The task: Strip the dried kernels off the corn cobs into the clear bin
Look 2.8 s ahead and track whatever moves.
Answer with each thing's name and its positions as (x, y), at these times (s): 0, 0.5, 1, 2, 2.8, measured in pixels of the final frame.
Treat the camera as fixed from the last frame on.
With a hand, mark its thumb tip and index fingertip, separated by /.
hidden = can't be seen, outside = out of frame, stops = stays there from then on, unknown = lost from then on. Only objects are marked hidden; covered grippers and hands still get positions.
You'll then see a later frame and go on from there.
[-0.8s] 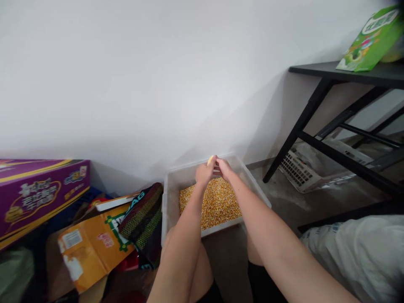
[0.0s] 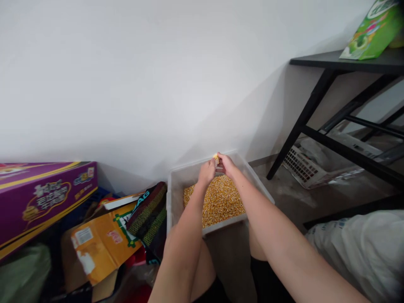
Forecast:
left hand: (213, 158)/(217, 165) (214, 159)/(217, 171) (216, 162)/(219, 171) (217, 170)/(212, 167) (213, 171)/(211, 167)
right hand: (217, 154)/(214, 158) (214, 160)/(213, 162) (216, 161)/(214, 164) (210, 159)/(211, 166) (213, 161)/(210, 163)

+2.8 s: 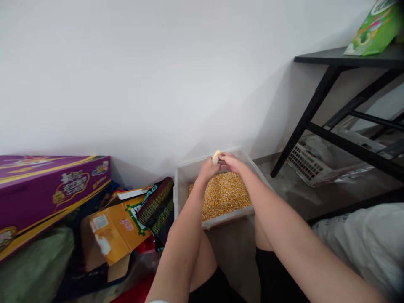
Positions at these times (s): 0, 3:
left hand: (218, 165)/(216, 162) (171, 250)/(178, 242)
right hand: (218, 155)/(215, 157) (263, 220)/(255, 208)

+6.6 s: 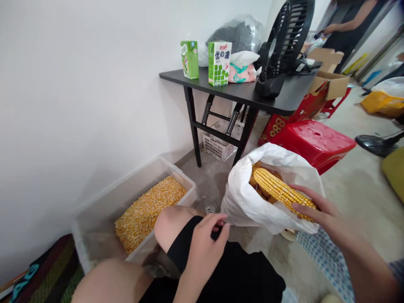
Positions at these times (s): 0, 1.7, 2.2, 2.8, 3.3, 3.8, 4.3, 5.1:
full yellow corn cob: (283, 193) (90, 216) (86, 221) (92, 217) (94, 225) (107, 220) (120, 214) (113, 225)
left hand: (227, 226)/(229, 218) (58, 221)/(70, 216) (59, 224)/(64, 225) (74, 216)/(76, 216) (67, 221)/(81, 211) (83, 209)/(95, 204) (91, 202)/(111, 197) (87, 204)/(109, 199)
right hand: (293, 204)/(290, 187) (100, 223)/(110, 223) (111, 205)/(115, 210) (114, 200)/(121, 204) (113, 198)/(116, 207) (128, 185)/(130, 192) (124, 189)/(124, 193) unknown

